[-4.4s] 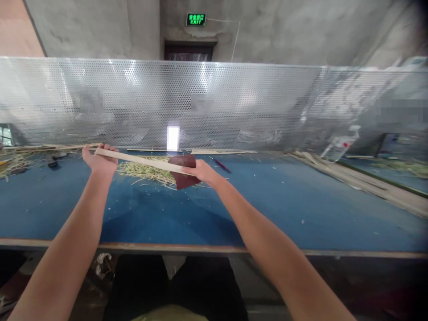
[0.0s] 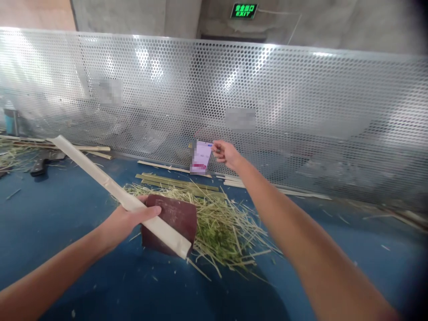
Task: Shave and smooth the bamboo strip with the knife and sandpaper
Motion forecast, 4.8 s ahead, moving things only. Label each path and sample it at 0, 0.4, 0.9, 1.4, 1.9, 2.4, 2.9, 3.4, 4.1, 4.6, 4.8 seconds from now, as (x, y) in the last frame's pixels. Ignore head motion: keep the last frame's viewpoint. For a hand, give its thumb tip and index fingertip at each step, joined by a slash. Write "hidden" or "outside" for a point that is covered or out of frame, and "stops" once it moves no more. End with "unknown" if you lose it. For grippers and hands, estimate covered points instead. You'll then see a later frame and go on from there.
wide pale bamboo strip: (120, 195) (117, 199) (155, 213) (151, 194) (166, 196) (148, 202) (132, 196) (115, 190) (169, 206) (214, 234) (213, 230)
maroon sandpaper sheet with green back: (170, 225) (173, 232) (195, 270) (232, 229) (253, 226) (178, 291) (173, 270) (176, 267) (289, 228) (259, 224) (220, 232)
left hand: (161, 208)/(157, 211) (162, 211)/(160, 205) (192, 223)/(188, 218) (191, 225)/(187, 221) (173, 194)/(170, 210) (161, 198)/(158, 207) unknown
right hand: (212, 143)/(218, 150) (240, 162)/(244, 172) (221, 290)/(200, 259) (242, 228)/(234, 221) (265, 226)/(256, 214) outside/(169, 295) (180, 318)/(161, 275) (182, 315)/(163, 268) (315, 263)/(277, 213) (222, 248)/(211, 212) (214, 256)/(200, 218)

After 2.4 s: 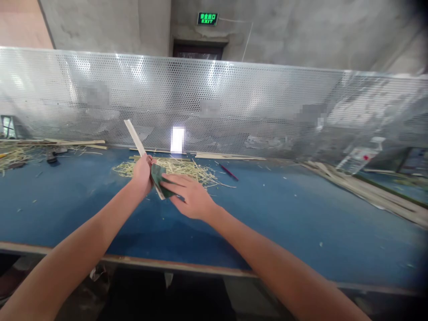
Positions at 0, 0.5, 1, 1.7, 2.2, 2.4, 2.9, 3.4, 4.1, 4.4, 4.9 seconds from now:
wide pale bamboo strip: (144, 157) (135, 153) (125, 149) (155, 153) (181, 167) (182, 167) (165, 172) (164, 171) (157, 164) (157, 164) (161, 169)
maroon sandpaper sheet with green back: (163, 182) (159, 174) (161, 174) (207, 149) (201, 156) (184, 165) (205, 159) (213, 157) (205, 165) (205, 168) (198, 171)
right hand: (172, 193)/(158, 184) (164, 191)/(154, 178) (165, 189)/(155, 177) (212, 157)/(205, 146) (184, 170)/(179, 158) (181, 174)/(174, 162) (194, 168)/(190, 154) (198, 165)/(196, 151) (200, 168)/(199, 162) (199, 173)/(199, 168) (192, 176)/(195, 176)

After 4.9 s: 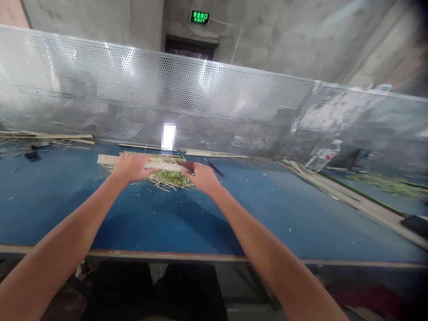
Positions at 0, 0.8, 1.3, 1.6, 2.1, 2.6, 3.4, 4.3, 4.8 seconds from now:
wide pale bamboo strip: (152, 164) (163, 169) (154, 164) (150, 161) (159, 160) (157, 162) (156, 157) stops
maroon sandpaper sheet with green back: (188, 167) (177, 170) (187, 165) (194, 165) (203, 162) (196, 163) (201, 157) (203, 156) (201, 165)
left hand: (159, 169)/(148, 164) (173, 174)/(156, 172) (162, 169)/(146, 165) (157, 167)/(143, 158) (150, 164)/(140, 157) (154, 163)/(140, 167) (146, 159)/(133, 162) (141, 159)/(131, 164) (142, 160)/(127, 167)
right hand: (182, 172)/(185, 171) (172, 173)/(170, 165) (181, 171)/(186, 174) (187, 170)/(193, 171) (197, 167)/(196, 161) (190, 165)/(191, 160) (201, 160)/(197, 152) (200, 160)/(201, 162) (199, 160)/(203, 166)

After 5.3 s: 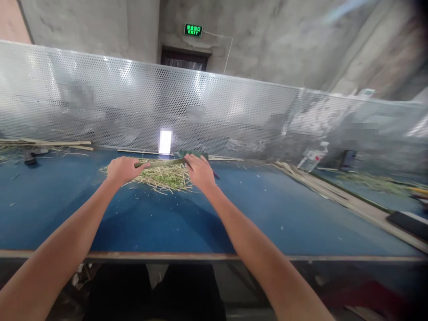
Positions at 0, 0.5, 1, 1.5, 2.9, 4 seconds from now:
wide pale bamboo strip: (158, 163) (162, 164) (159, 170) (142, 151) (166, 174) (189, 165)
maroon sandpaper sheet with green back: (194, 158) (198, 161) (181, 170) (203, 154) (199, 196) (199, 196)
left hand: (151, 164)/(135, 174) (157, 166)/(139, 174) (158, 169)/(139, 176) (135, 155)/(121, 162) (163, 175)/(148, 173) (128, 164)/(125, 170)
right hand: (186, 165)/(181, 157) (186, 164)/(182, 157) (184, 167)/(181, 161) (205, 157)/(201, 154) (176, 179)/(179, 181) (194, 171)/(197, 171)

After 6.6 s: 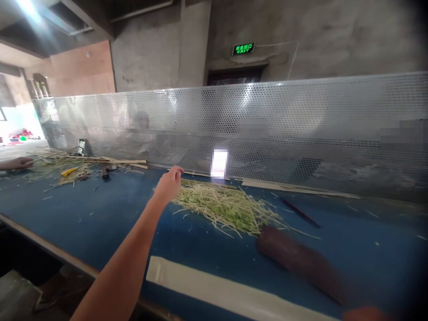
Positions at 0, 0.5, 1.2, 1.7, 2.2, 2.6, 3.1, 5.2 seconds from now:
wide pale bamboo strip: hidden hidden (303, 262) (307, 259) (265, 249) (253, 247) (222, 225) (237, 222)
left hand: (181, 174)/(184, 178) (197, 182)/(209, 209) (203, 225)/(203, 234) (207, 208)/(196, 200) (240, 251)/(222, 239) (232, 250)/(212, 240) (202, 226)/(185, 221) (192, 192)/(194, 192)

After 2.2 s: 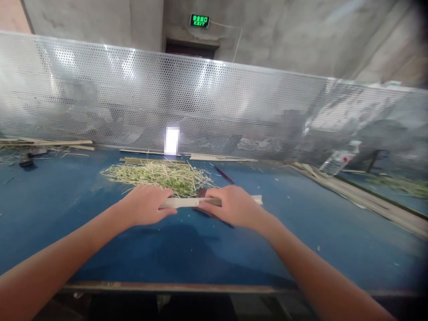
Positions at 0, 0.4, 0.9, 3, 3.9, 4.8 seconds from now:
wide pale bamboo strip: (194, 202) (185, 203) (165, 191) (179, 187) stops
narrow pale bamboo strip: hidden hidden hidden (221, 157) (211, 155) (198, 173)
left hand: (177, 209)/(166, 203) (171, 209)/(158, 206) (148, 196)/(134, 195) (145, 168)/(147, 168) unknown
right hand: (200, 203)/(211, 208) (197, 203)/(211, 214) (229, 194)/(240, 204) (206, 161)/(203, 163) (205, 165)/(200, 166) (190, 175)/(194, 180)

